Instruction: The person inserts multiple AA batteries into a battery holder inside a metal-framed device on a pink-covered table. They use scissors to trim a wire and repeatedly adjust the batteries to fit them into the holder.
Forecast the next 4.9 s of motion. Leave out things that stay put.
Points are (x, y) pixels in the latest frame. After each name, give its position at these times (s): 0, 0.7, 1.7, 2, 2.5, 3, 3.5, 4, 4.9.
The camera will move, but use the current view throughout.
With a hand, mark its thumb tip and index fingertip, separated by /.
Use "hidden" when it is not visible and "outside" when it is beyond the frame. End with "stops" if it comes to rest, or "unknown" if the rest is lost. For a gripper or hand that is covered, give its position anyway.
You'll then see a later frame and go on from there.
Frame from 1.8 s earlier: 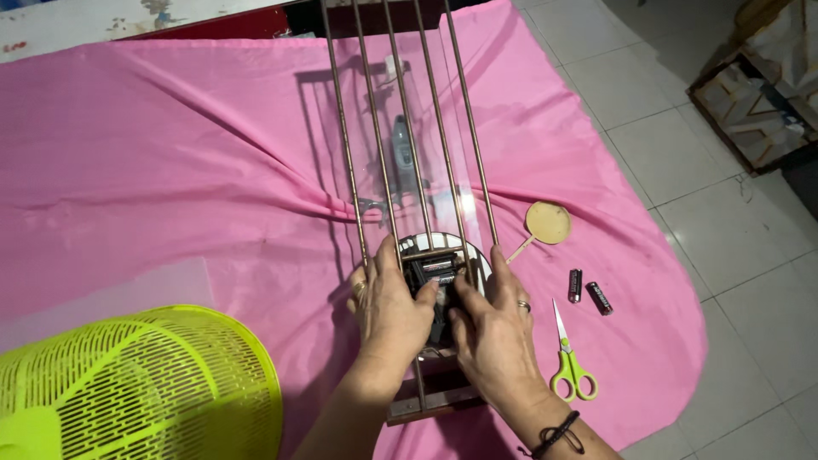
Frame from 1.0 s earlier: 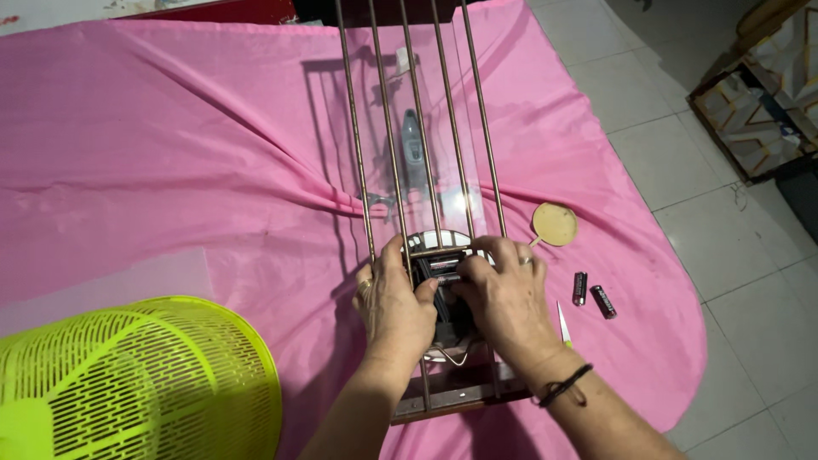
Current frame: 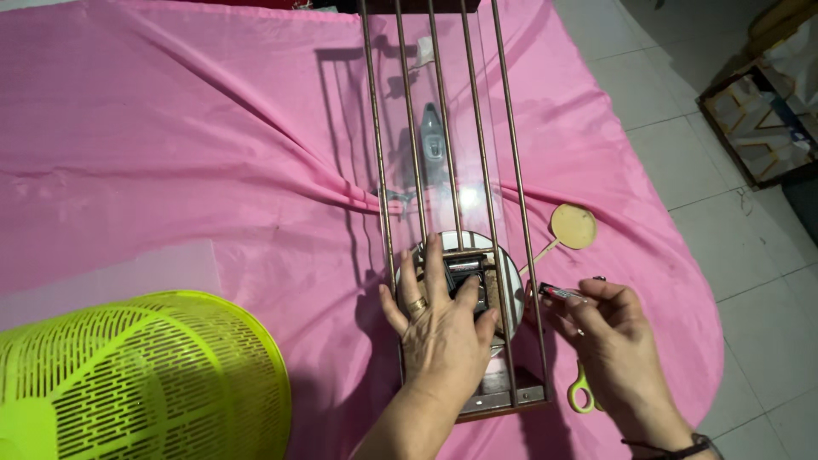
silver and black AA battery: (564, 295) (534, 282) (467, 279) (462, 276) (459, 280) (457, 282) (457, 283) (457, 284) (464, 284)
left hand: (494, 315)/(476, 280) (471, 319)/(478, 283) (433, 289)/(426, 256) (434, 291)/(434, 269) (438, 295)/(433, 265) (436, 297)/(433, 265) (436, 300)/(434, 265) (435, 298)/(432, 265) (428, 288)/(407, 254)
right hand: (581, 300)/(584, 288) (548, 292)/(547, 280) (480, 286)/(484, 274) (490, 293)/(475, 283) (487, 293)/(477, 276) (484, 293)/(471, 278) (478, 289)/(467, 278) (478, 292)/(470, 278) (490, 286)/(538, 240)

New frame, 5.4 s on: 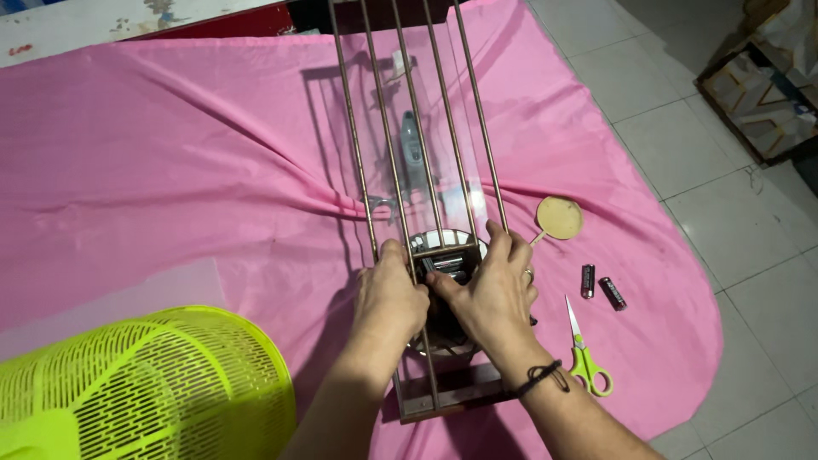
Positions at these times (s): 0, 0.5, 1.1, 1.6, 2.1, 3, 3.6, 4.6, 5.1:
left hand: (419, 289)/(400, 257) (414, 297)/(398, 262) (416, 298)/(404, 260) (422, 286)/(401, 259) (419, 280)/(396, 253) (409, 296)/(401, 269) (416, 311)/(413, 262) (414, 313)/(408, 257) (408, 310)/(397, 258)
right hand: (430, 281)/(497, 220) (427, 287)/(483, 217) (426, 284)/(479, 218) (478, 263)/(518, 208) (455, 275)/(502, 215) (426, 287)/(493, 206) (421, 283)/(469, 189) (425, 278)/(445, 188) (436, 290)/(466, 202)

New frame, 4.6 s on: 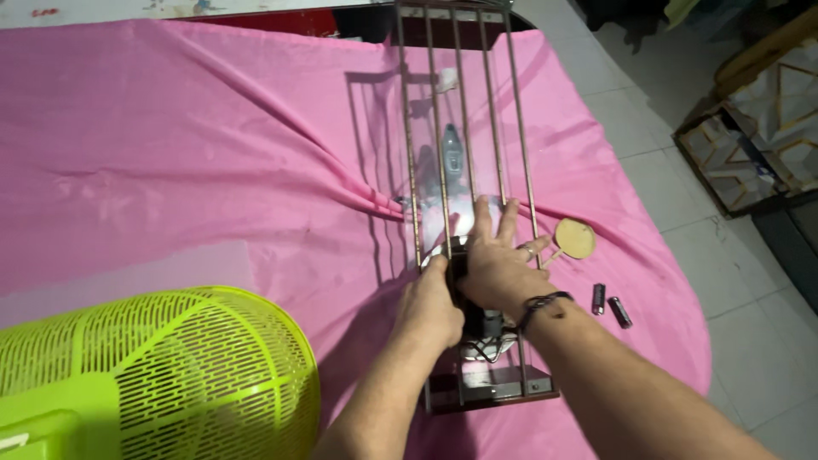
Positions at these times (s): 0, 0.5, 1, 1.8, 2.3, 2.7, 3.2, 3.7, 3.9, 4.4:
left hand: (449, 311)/(444, 259) (445, 308)/(437, 258) (452, 327)/(455, 275) (446, 320)/(452, 281) (457, 250)/(461, 235) (460, 213)/(456, 216) (460, 228)/(464, 217) (447, 260)/(408, 209) (452, 298)/(401, 251) (452, 306)/(417, 272)
right hand: (458, 280)/(484, 197) (468, 293)/(504, 212) (474, 282)/(512, 232) (460, 296)/(472, 278) (465, 297)/(476, 276) (464, 297)/(477, 274) (469, 295)/(487, 275) (466, 282)/(523, 242) (456, 285)/(535, 219) (451, 286)/(528, 202)

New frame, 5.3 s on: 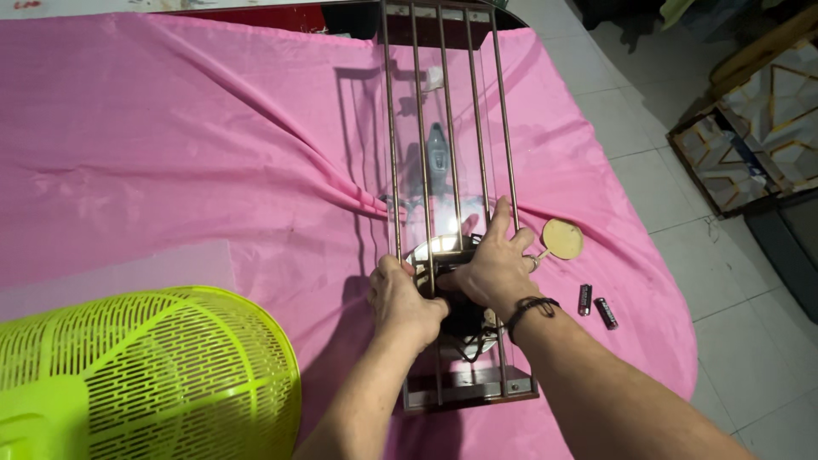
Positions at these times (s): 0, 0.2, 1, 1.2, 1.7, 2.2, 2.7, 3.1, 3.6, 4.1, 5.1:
silver and black AA battery: hidden hidden (514, 272) (514, 272) (514, 272) (494, 279) (500, 274) (534, 270) (571, 265) (570, 266) (581, 263)
metal-framed wall clock: (456, 207) (456, 204) (486, 202) stops
left hand: (443, 309)/(406, 272) (440, 308)/(401, 271) (455, 288)/(450, 262) (468, 296)/(467, 268) (448, 303)/(453, 278) (435, 299)/(446, 282) (434, 297)/(448, 279) (406, 293)/(420, 273) (480, 294)/(451, 270) (470, 280)/(467, 260) (480, 261)/(505, 271)
right hand: (436, 285)/(511, 193) (443, 288)/(509, 209) (476, 457)/(448, 379) outside/(451, 401) (486, 377)/(479, 338) (489, 291)/(505, 259) (452, 292)/(459, 276) (449, 290)/(450, 272) (546, 240)/(547, 233) (512, 270)/(510, 270) (510, 277)/(516, 271)

